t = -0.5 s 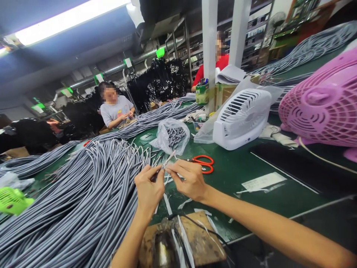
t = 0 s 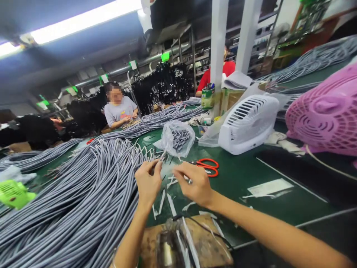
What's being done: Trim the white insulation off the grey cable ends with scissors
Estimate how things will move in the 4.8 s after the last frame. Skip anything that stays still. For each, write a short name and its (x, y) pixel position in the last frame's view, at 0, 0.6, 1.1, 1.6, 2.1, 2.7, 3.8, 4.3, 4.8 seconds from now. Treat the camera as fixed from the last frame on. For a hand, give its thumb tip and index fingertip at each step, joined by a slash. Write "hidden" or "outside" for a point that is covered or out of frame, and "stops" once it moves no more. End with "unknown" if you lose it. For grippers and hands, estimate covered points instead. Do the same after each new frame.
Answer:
grey cable with white-wrapped end: (158, 162) (166, 163) (168, 168) (165, 166) (163, 161) (166, 162) (163, 161) (170, 167) (169, 163)
left hand: (158, 162)/(160, 162) (167, 165)/(168, 167) (168, 168)/(171, 170) (166, 168)/(168, 167) (164, 164)/(164, 162) (167, 165)/(167, 163) (165, 163)/(164, 161) (170, 168)/(170, 164) (168, 165)/(170, 165)
right hand: (172, 175)/(169, 181) (173, 163)/(171, 169) (175, 169)/(171, 172) (171, 168)/(168, 173) (175, 161)/(171, 164) (174, 161)/(172, 166) (174, 162)/(173, 169) (175, 167)/(173, 171) (177, 150)/(175, 152)

